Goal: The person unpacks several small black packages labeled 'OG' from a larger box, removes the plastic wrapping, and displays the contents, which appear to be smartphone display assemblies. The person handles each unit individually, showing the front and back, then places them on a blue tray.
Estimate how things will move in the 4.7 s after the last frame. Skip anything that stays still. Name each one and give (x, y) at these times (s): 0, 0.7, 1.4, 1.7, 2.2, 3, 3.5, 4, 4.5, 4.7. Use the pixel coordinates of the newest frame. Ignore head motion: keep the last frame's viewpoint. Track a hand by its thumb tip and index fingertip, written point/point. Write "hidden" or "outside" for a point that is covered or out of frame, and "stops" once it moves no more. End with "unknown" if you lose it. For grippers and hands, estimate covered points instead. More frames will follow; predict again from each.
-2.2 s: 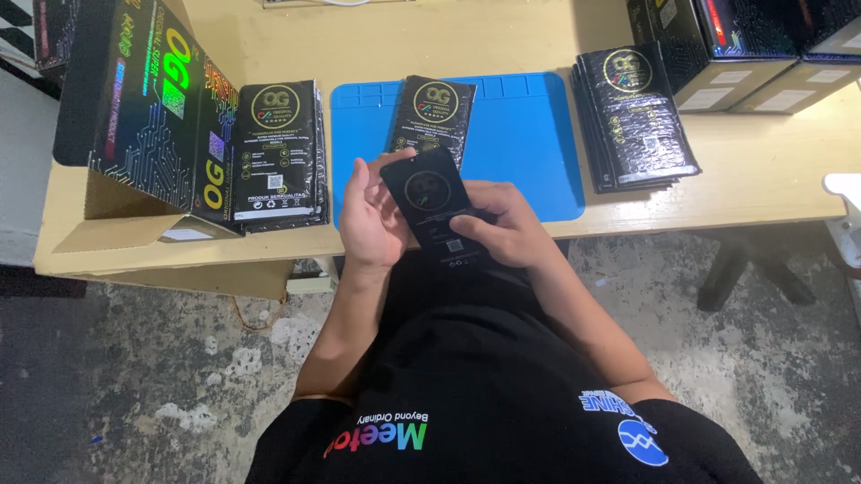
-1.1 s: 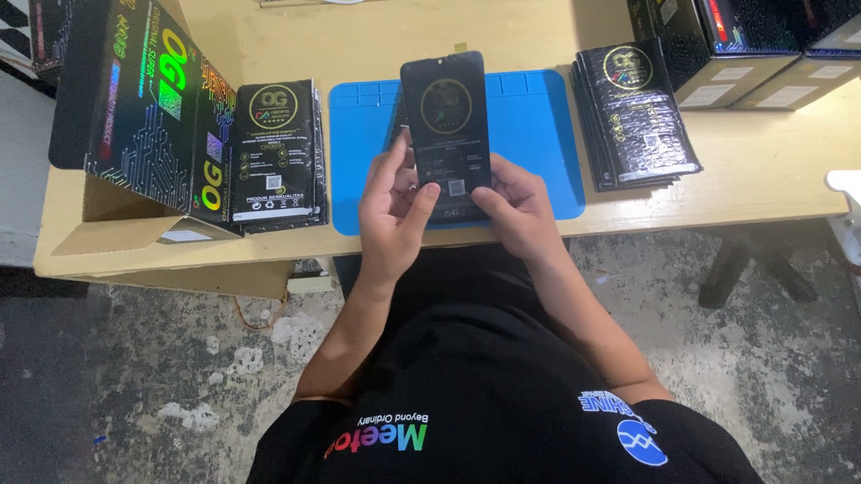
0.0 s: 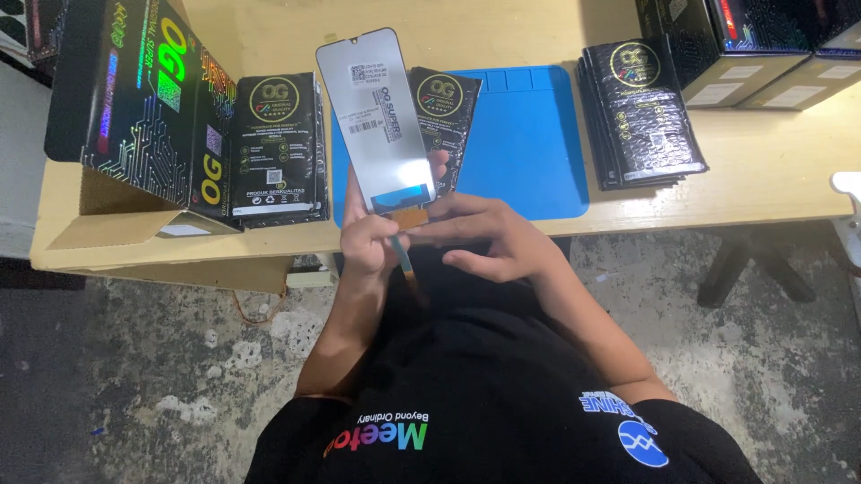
smartphone display assembly: (377, 121) (381, 124) (388, 126) (387, 126) (376, 120) (399, 124) (408, 124) stops
left hand: (397, 230)/(383, 136) (399, 238)/(387, 136) (396, 225)/(387, 134) (385, 189)/(393, 130) (378, 183)/(379, 121) (414, 220)/(400, 137) (437, 221)/(413, 129) (443, 210)/(414, 129) (417, 195)/(402, 138) (429, 200)/(411, 134)
right hand: (442, 253)/(412, 232) (448, 245)/(417, 217) (448, 248)/(418, 221) (441, 255)/(406, 221) (442, 270)/(405, 250) (452, 268)/(438, 217) (449, 245)/(442, 206) (453, 250)/(443, 209) (456, 221)/(464, 157) (429, 229)/(459, 137)

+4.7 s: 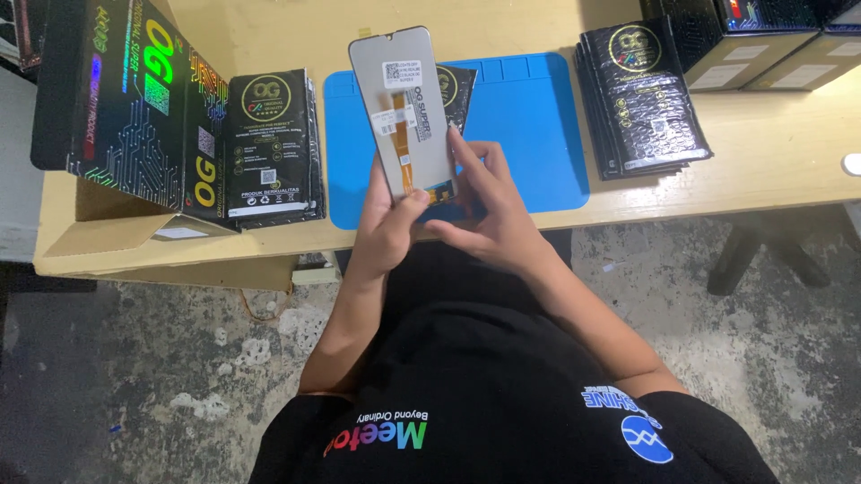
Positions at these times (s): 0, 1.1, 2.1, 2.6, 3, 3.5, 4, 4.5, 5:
smartphone display assembly: (404, 118) (407, 126) (427, 141) (481, 187) (488, 200) (490, 211) (491, 211) (475, 179) (464, 153)
left hand: (423, 195)/(403, 129) (432, 201)/(375, 109) (451, 218)/(424, 113) (458, 260)/(457, 154) (450, 266)/(465, 175) (446, 269)/(473, 182) (443, 269)/(476, 181) (454, 256)/(450, 157) (452, 229)/(433, 130)
right hand: (424, 225)/(451, 130) (438, 213)/(458, 149) (477, 223)/(455, 218) (519, 200)/(512, 172) (557, 182)/(585, 125) (577, 165)/(545, 164) (580, 169)/(531, 140) (526, 164)/(545, 112) (463, 184)/(508, 99)

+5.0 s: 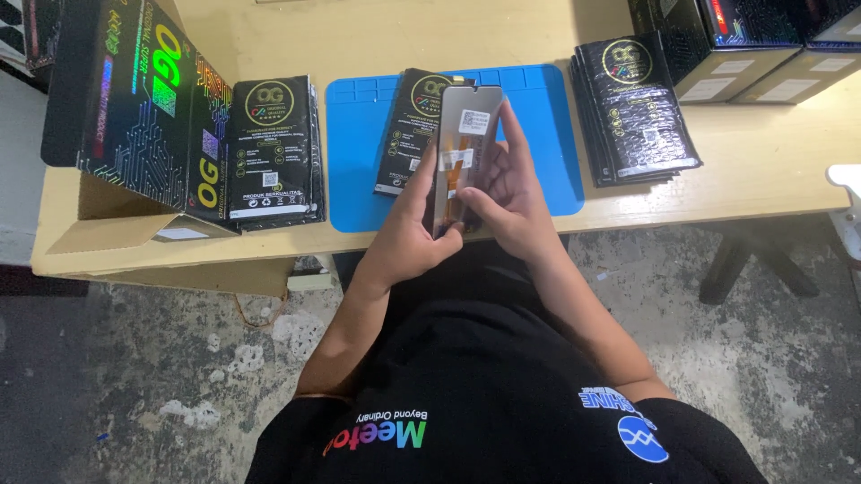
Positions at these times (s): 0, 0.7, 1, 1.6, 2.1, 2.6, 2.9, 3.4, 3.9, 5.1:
smartphone display assembly: (465, 159) (487, 153) (488, 156) (481, 167) (464, 188) (453, 214) (446, 224) (446, 228) (451, 217) (513, 151)
left hand: (453, 233)/(436, 136) (493, 242)/(491, 177) (489, 241)/(502, 197) (489, 258)/(512, 248) (477, 248)/(498, 232) (437, 226)/(454, 210) (407, 216)/(414, 193) (407, 221)/(410, 205) (444, 234)/(445, 227) (477, 230)/(486, 233)
right hand: (464, 188)/(509, 107) (487, 177)/(507, 109) (490, 181)/(502, 110) (483, 195)/(491, 110) (470, 215)/(472, 128) (458, 238)/(440, 136) (457, 247)/(432, 153) (459, 250)/(432, 155) (458, 241)/(445, 139) (497, 177)/(517, 116)

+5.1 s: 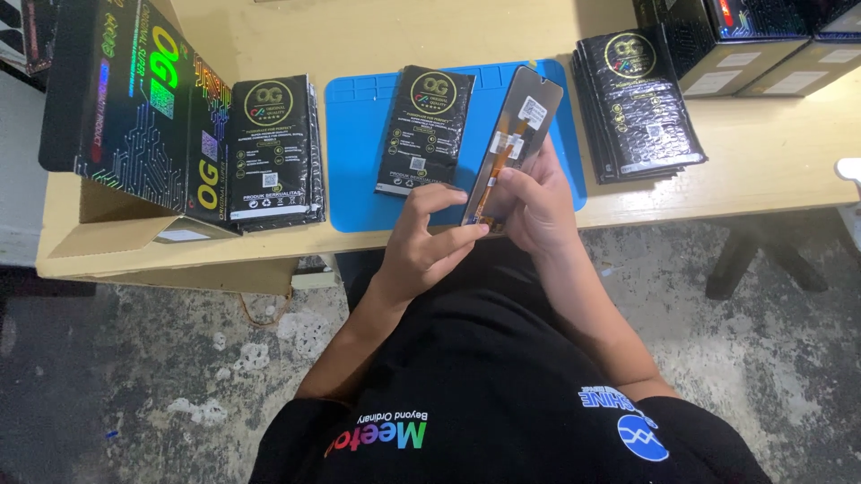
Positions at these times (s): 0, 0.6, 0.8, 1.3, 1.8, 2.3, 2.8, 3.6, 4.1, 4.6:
smartphone display assembly: (513, 148) (499, 146) (475, 126) (454, 120) (510, 151) (472, 172) (470, 172) (597, 121) (606, 121) (613, 120)
black OG bubble pouch: (424, 132) (424, 132) (424, 132) (424, 132) (424, 132) (424, 132) (424, 132) (444, 144) (455, 185) (457, 193)
left hand: (478, 228)/(486, 231) (440, 202)/(445, 197) (414, 186)/(416, 169) (408, 187)/(401, 164) (442, 202)/(434, 163) (450, 178)/(451, 155) (434, 162)/(449, 160) (455, 210)/(456, 144) (458, 235)/(453, 147) (445, 246)/(451, 160)
right hand: (497, 174)/(517, 113) (557, 175)/(519, 110) (542, 192)/(516, 104) (482, 206)/(463, 161) (504, 194)/(484, 182) (476, 206)/(456, 199) (470, 208)/(451, 198) (584, 157)/(569, 155) (595, 157)/(583, 155) (604, 155)/(595, 149)

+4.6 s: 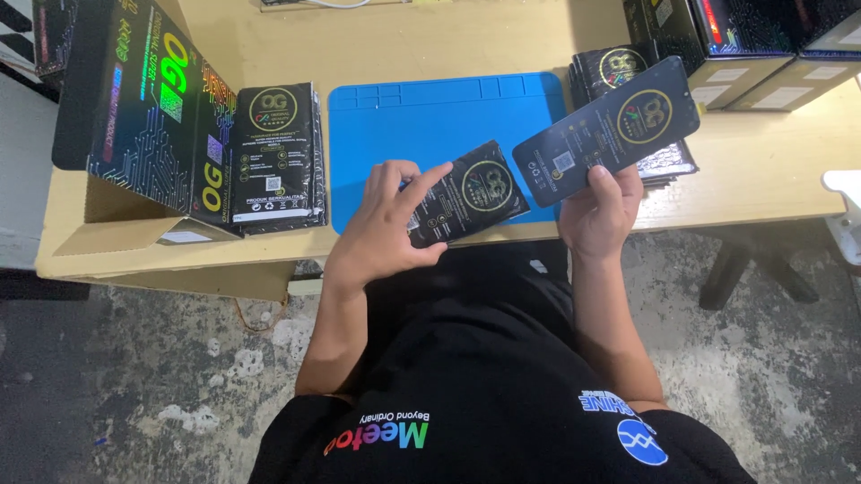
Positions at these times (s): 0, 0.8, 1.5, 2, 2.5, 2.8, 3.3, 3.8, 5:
smartphone display assembly: (605, 130) (600, 138) (656, 137) (612, 171) hidden hidden hidden hidden hidden
black OG bubble pouch: (455, 200) (453, 206) (506, 194) (529, 185) (512, 196) (493, 177) (519, 116) (659, 92) (661, 121)
black OG bubble pouch: (272, 151) (272, 151) (272, 151) (272, 151) (272, 151) (272, 151) (272, 151) (272, 151) (303, 175)
left hand: (442, 252)/(449, 168) (438, 229)/(454, 182) (490, 248)/(519, 180) (517, 245)/(531, 165) (509, 253)/(490, 173) (512, 249)/(456, 164) (496, 184)/(480, 182) (462, 256)/(462, 255) (306, 243)/(310, 220)
right hand: (598, 164)/(588, 159) (577, 164)/(571, 159) (619, 173)/(616, 164) (605, 214)/(597, 172) (562, 258)/(569, 172) (528, 289)/(526, 188) (544, 209)/(552, 150) (659, 188)/(669, 152) (676, 165)/(709, 133)

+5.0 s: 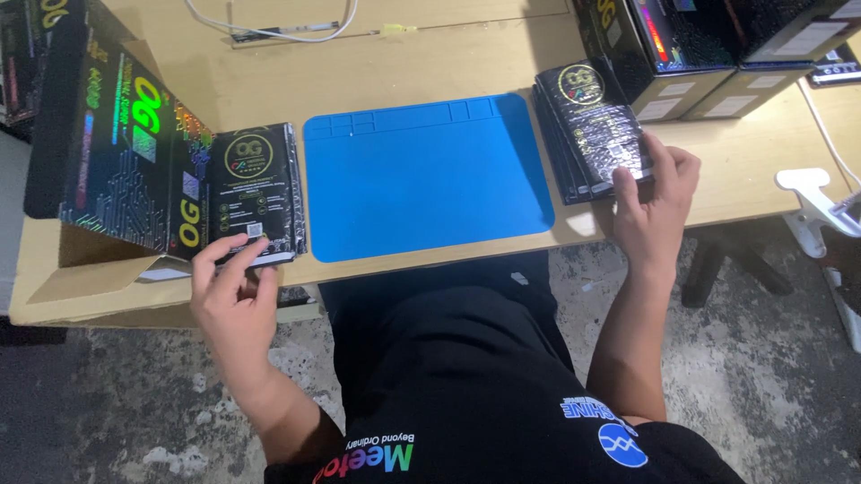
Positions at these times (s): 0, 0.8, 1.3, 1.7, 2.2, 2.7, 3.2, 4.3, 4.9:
black OG bubble pouch: (253, 196) (349, 226) (418, 185) (411, 195) (419, 213) (390, 187) (396, 164) (419, 185) (411, 181)
smartphone display assembly: hidden hidden hidden hidden hidden (489, 185) (523, 140) (517, 128) (495, 149)
left hand: (263, 264)/(264, 241) (292, 290)/(301, 287) (358, 217)/(368, 189) (410, 236)/(376, 174) (403, 242)/(387, 186) (384, 212)/(339, 154) (398, 212)/(331, 149) (376, 250)/(391, 191) (395, 243)/(394, 198)
right hand: (615, 167)/(643, 135) (646, 210)/(637, 202) (501, 183)/(508, 179) (481, 190)/(475, 179) (462, 225)/(452, 217) (491, 195)/(478, 201) (558, 176)/(548, 168) (557, 173)/(547, 162) (542, 174)/(529, 169)

